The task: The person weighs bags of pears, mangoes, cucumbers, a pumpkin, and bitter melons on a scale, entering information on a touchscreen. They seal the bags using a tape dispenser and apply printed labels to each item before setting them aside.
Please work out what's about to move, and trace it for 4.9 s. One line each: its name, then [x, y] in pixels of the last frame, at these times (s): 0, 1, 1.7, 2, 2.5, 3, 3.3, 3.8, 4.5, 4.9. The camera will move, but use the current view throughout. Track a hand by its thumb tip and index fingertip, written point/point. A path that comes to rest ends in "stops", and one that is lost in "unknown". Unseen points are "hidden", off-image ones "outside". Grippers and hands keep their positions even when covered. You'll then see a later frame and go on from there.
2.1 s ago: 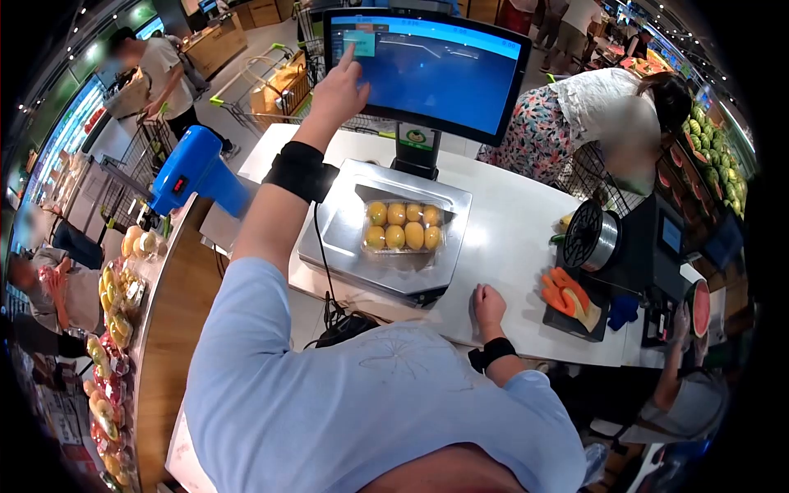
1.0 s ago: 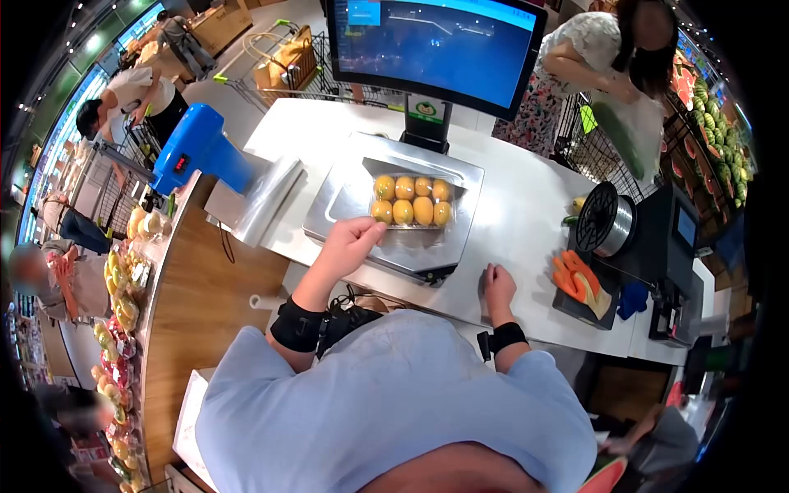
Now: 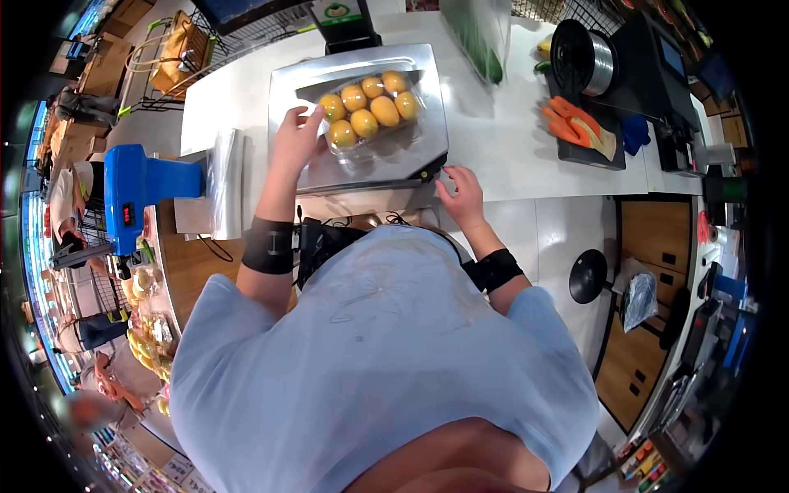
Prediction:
clear plastic box of yellow fruit: [367, 110] [366, 109] [362, 106] [366, 104] [364, 106] [487, 103] [533, 124] [516, 115] [524, 109] [519, 102]
white printed label: hidden [484, 139] [384, 92] [385, 96] [379, 102] [506, 128] [542, 135] [517, 115] stops
large dark green cucumber in a plastic bag: [476, 44] [476, 44] [476, 44] [476, 44] [476, 44] [476, 44] [469, 75] [468, 73] [473, 85] [469, 53]
left hand: [320, 107]/[304, 108] [333, 104]/[299, 91] [383, 144]/[380, 109] [378, 147]/[378, 115] [353, 119]/[336, 101] [484, 97]/[466, 52] [455, 64]/[438, 39] [456, 67]/[452, 58] [492, 39]/[481, 38] [533, 59]/[526, 60]
right hand: [439, 179]/[446, 168] [483, 142]/[482, 142] [384, 88]/[396, 82] [393, 74]/[418, 52] [380, 89]/[396, 77] [522, 110]/[500, 92] [557, 139]/[544, 126] [537, 118]/[540, 119] [503, 113]/[544, 106] [464, 92]/[480, 66]

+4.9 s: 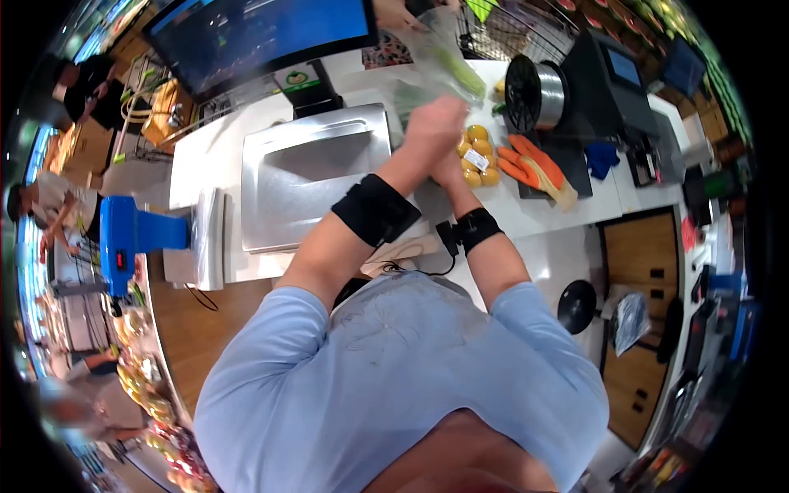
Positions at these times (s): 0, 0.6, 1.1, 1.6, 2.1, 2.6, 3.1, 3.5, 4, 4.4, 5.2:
large dark green cucumber in a plastic bag: [417, 108] [448, 125] [364, 184] [300, 176] [303, 170] [311, 168] [311, 168] [311, 168] [311, 168] [311, 168] [333, 170]
left hand: [465, 107]/[459, 109] [517, 184]/[520, 144] [308, 134]/[299, 122] [243, 164]/[232, 166] [234, 165]/[209, 162] [248, 139]/[230, 124] [199, 87]/[186, 86] [198, 55]/[185, 57] [209, 78]/[196, 72] [261, 96]/[248, 72] [357, 128]/[330, 92]
right hand: [415, 147]/[428, 119] [482, 176]/[480, 162] [421, 231]/[409, 176] [347, 196]/[311, 172] [351, 193]/[329, 144] [375, 169]/[369, 116] [428, 161]/[429, 136] [442, 180]/[446, 160] [448, 194]/[451, 181] [456, 211]/[455, 205] [400, 235]/[405, 225]

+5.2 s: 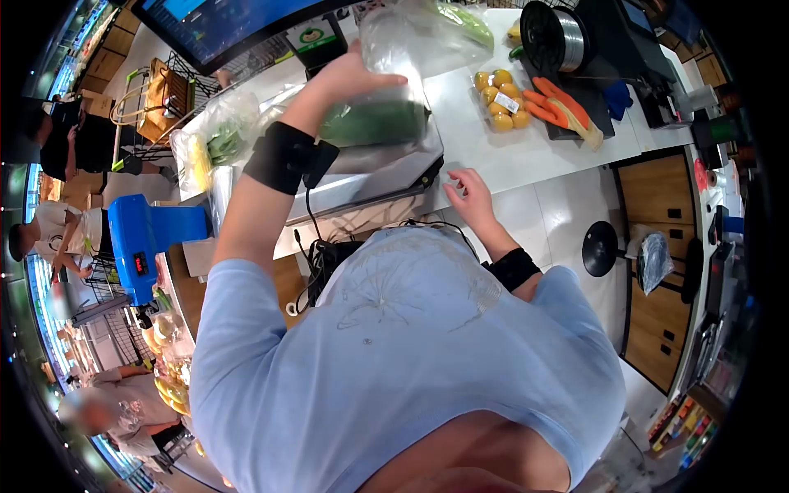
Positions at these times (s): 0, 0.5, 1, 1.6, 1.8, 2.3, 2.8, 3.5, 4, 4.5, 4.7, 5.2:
large dark green cucumber in a plastic bag: [367, 123] [370, 115] [288, 99] [213, 147] [200, 146] [239, 90] [230, 122] [266, 271] [245, 307] [194, 318] [184, 312] [180, 312]
white printed label: hidden hidden hidden [447, 184] [470, 172] [292, 135] [277, 180] hidden hidden hidden hidden hidden
left hand: [398, 73]/[357, 42] [367, 51]/[373, 58] [226, 47]/[231, 58] [123, 110]/[138, 126] [123, 108]/[139, 118] [125, 108]/[136, 116] [98, 149]/[106, 172] [171, 225]/[185, 243] [177, 325]/[163, 318] [148, 319]/[150, 340] [149, 316]/[150, 330] [139, 314]/[141, 322]
right hand: [447, 183]/[451, 171] [453, 184]/[458, 172] [440, 180]/[444, 170] [446, 174]/[448, 172] [479, 170]/[478, 169] [287, 137]/[298, 108] [274, 122]/[259, 100] [184, 294]/[192, 312] [196, 347]/[202, 347] [160, 327]/[166, 320] [160, 327]/[167, 320] [155, 329]/[157, 302]

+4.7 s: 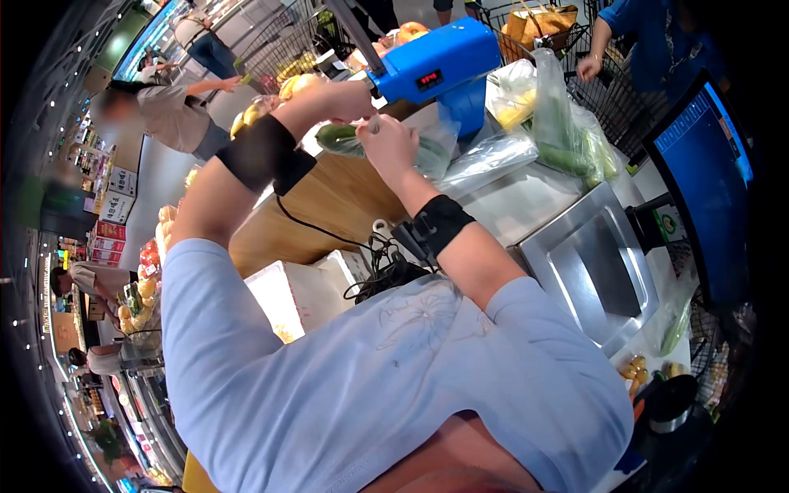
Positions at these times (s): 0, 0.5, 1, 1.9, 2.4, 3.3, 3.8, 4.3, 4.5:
large dark green cucumber in a plastic bag: [380, 144] [369, 131] [365, 126] [398, 181] [632, 349] [629, 334] [640, 352] stops
small dark green pumpkin with a red band: hidden hidden hidden hidden hidden [693, 301] [674, 317] [639, 310] [622, 294]
left hand: [374, 109]/[354, 113] [358, 85]/[345, 87] [358, 77]/[345, 81] [388, 112]/[384, 120] [687, 285]/[683, 258] [702, 316]/[686, 275] [684, 309]/[684, 310] [648, 306]/[654, 274] [631, 286]/[632, 261]
right hand: [360, 125]/[371, 130] [347, 112]/[375, 102] [355, 109]/[363, 92] [382, 166]/[382, 142] [657, 397]/[656, 373] [649, 340]/[639, 340] [653, 355]/[657, 351] [624, 336]/[662, 317] [611, 319]/[650, 300]

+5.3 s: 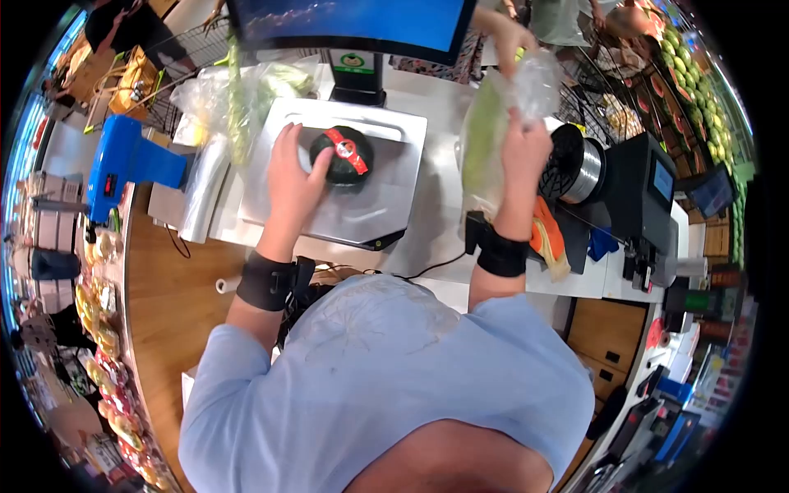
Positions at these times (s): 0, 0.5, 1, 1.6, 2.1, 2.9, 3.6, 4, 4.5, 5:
small dark green pumpkin with a red band: [341, 155] [327, 157] [313, 158] [313, 158] [321, 158] [449, 241] [455, 251] [455, 259] [459, 262] [464, 265]
light green bitter melon in a plastic bag: [482, 133] [292, 289] [197, 223] [219, 182] [194, 172] [249, 145] [323, 165] [329, 168] stops
left hand: [328, 148]/[298, 121] [294, 266]/[287, 194] [151, 210]/[161, 195] [191, 184]/[198, 170] [149, 168]/[164, 151] [195, 130]/[220, 114] [338, 162]/[333, 110] [270, 85]/[263, 64] [266, 11]/[254, 4] [275, 7]/outside
right hand: [511, 108]/[513, 115] [258, 215]/[243, 204] [237, 14]/[247, 1] [325, 169]/[352, 129] [312, 179]/[326, 119] [434, 244]/[472, 219] [441, 258]/[475, 235] [440, 263]/[476, 243] unknown

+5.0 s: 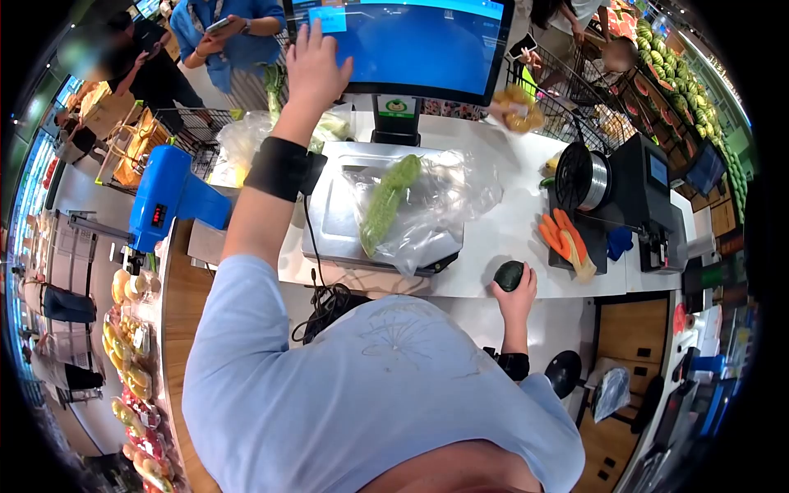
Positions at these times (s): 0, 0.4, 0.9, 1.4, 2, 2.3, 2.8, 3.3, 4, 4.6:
small dark green pumpkin with a red band: [510, 276] [523, 276] [555, 237] [460, 190] [452, 215] [413, 213] [457, 298] [443, 343] [378, 296] [328, 247]
light green bitter melon in a plastic bag: [388, 203] [388, 203] [390, 211] [390, 199] [373, 230] [360, 229] [349, 267] [361, 266] [349, 255] [347, 267]
left hand: [348, 54]/[335, 43] [460, 128]/[458, 118] [471, 174]/[474, 175] [433, 151]/[440, 146] [409, 177]/[419, 168] [394, 164]/[397, 174] [362, 215]/[376, 189] [429, 221]/[422, 169] [336, 236]/[331, 215] [321, 170]/[330, 149]
right hand: [496, 281]/[526, 260] [512, 276]/[541, 263] [578, 245]/[559, 217] [467, 190]/[445, 159] [492, 176]/[420, 181] [425, 198]/[390, 180] [503, 249]/[391, 266] [491, 327]/[378, 293] [413, 273]/[364, 258] [365, 228]/[366, 223]

